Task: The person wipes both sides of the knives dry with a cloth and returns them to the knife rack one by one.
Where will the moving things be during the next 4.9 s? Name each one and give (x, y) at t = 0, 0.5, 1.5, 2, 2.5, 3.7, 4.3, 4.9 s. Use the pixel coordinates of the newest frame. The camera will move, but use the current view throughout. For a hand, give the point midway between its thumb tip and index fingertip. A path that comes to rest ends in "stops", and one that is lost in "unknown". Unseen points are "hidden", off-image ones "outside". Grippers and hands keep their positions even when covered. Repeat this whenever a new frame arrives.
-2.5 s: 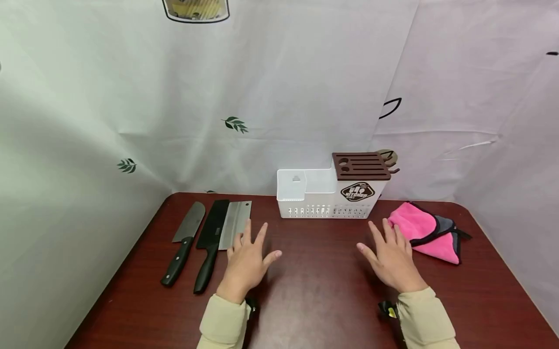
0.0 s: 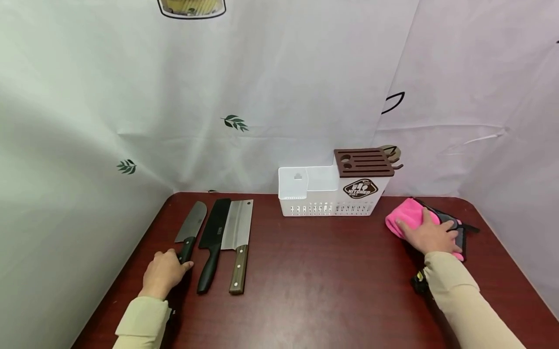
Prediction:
small steel cleaver with black riveted handle: (190, 231) (190, 230) (190, 228) (185, 225) (190, 219) (232, 215) (257, 212) (288, 215)
pink and grey cloth: (421, 223) (421, 223) (419, 220) (418, 220) (420, 217) (407, 210) (379, 215) (359, 221)
left hand: (174, 265) (175, 265) (177, 257) (174, 257) (179, 251) (223, 245) (248, 246) (275, 254)
right hand: (414, 214) (414, 220) (417, 222) (421, 222) (429, 217) (413, 214) (388, 219) (365, 225)

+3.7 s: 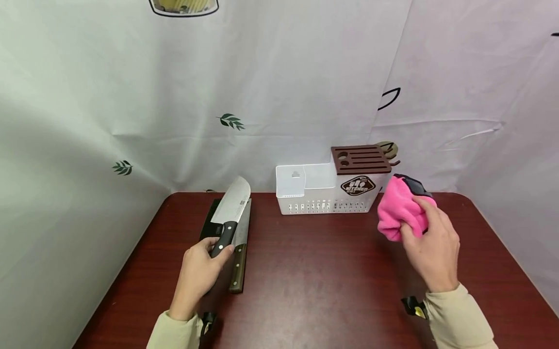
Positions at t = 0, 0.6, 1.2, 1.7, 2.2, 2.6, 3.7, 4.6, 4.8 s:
small steel cleaver with black riveted handle: (230, 214) (254, 212) (285, 214) (303, 222) (311, 238) (315, 242) (320, 237) stops
pink and grey cloth: (404, 207) (376, 213) (355, 220) (338, 221) (324, 222) (317, 228) (329, 223) (341, 216) (345, 215)
left hand: (221, 245) (246, 245) (273, 253) (289, 261) (300, 266) (303, 267) (308, 275) (304, 277) (303, 278)
right hand: (411, 211) (385, 216) (362, 223) (348, 227) (328, 234) (324, 241) (325, 230) (341, 223) (343, 221)

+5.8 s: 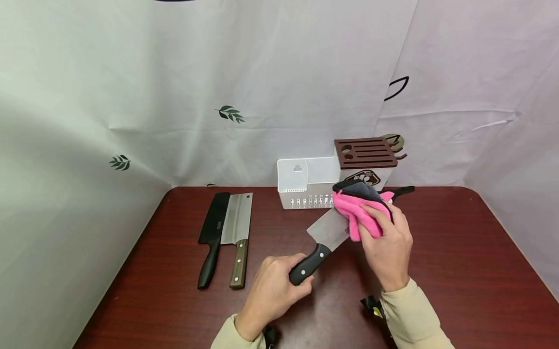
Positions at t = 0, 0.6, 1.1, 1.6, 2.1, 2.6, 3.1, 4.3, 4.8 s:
small steel cleaver with black riveted handle: (327, 235) (326, 234) (318, 226) (314, 224) (313, 223) (313, 223) (314, 224) (318, 232) (321, 234)
pink and grey cloth: (362, 207) (368, 205) (374, 203) (368, 207) (358, 212) (348, 218) (341, 223) (337, 222) (341, 219)
left hand: (305, 278) (306, 274) (299, 265) (296, 264) (295, 263) (295, 264) (296, 265) (300, 270) (300, 272)
right hand: (360, 213) (368, 211) (371, 210) (366, 215) (357, 223) (345, 232) (333, 238) (332, 235) (335, 229)

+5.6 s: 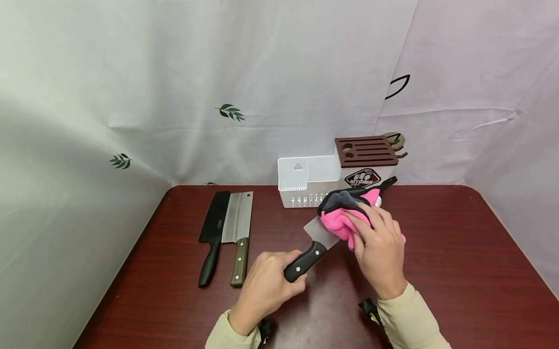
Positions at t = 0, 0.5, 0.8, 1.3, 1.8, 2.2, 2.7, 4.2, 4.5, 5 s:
pink and grey cloth: (349, 215) (354, 214) (356, 214) (361, 211) (365, 209) (368, 208) (369, 208) (375, 207) stops
right hand: (346, 220) (350, 218) (352, 217) (357, 215) (363, 213) (366, 212) (367, 211) (374, 212) (379, 210) (374, 213)

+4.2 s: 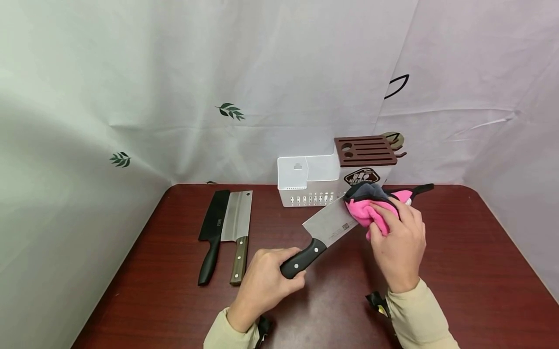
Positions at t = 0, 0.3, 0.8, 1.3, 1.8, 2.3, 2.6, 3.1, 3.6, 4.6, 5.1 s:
small steel cleaver with black riveted handle: (323, 230) (323, 230) (320, 226) (317, 223) (315, 221) (312, 219) (310, 218) (308, 217) (311, 220) (313, 217) (313, 213)
pink and grey cloth: (374, 207) (380, 206) (376, 205) (368, 208) (357, 213) (348, 216) (343, 219) (363, 207) (364, 206) (353, 210) (343, 215)
left hand: (300, 270) (300, 271) (298, 265) (297, 261) (297, 261) (294, 257) (291, 257) (288, 256) (289, 257) (290, 249) (288, 248)
right hand: (373, 211) (378, 209) (373, 212) (362, 214) (351, 221) (342, 229) (336, 232) (362, 220) (364, 218) (352, 221) (340, 224)

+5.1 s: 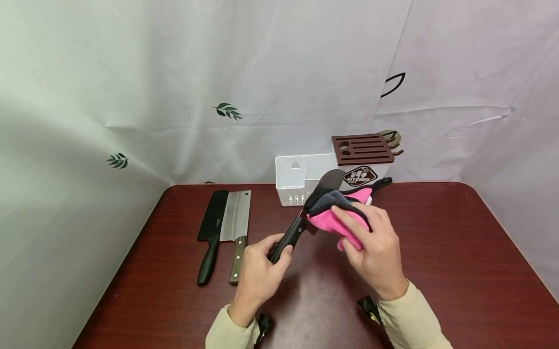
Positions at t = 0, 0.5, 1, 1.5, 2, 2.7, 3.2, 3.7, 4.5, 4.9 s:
small steel cleaver with black riveted handle: (311, 211) (312, 213) (316, 217) (325, 223) (329, 227) (332, 230) (331, 229) (328, 226) (321, 219) (318, 216)
pink and grey cloth: (340, 213) (331, 224) (336, 225) (345, 220) (351, 217) (370, 210) (379, 208) (374, 208) (358, 215) (352, 218)
left hand: (287, 247) (290, 247) (296, 252) (300, 260) (302, 261) (305, 261) (304, 261) (302, 259) (296, 254) (295, 251)
right hand: (338, 222) (319, 241) (317, 236) (326, 229) (334, 222) (356, 211) (368, 206) (363, 208) (348, 218) (343, 224)

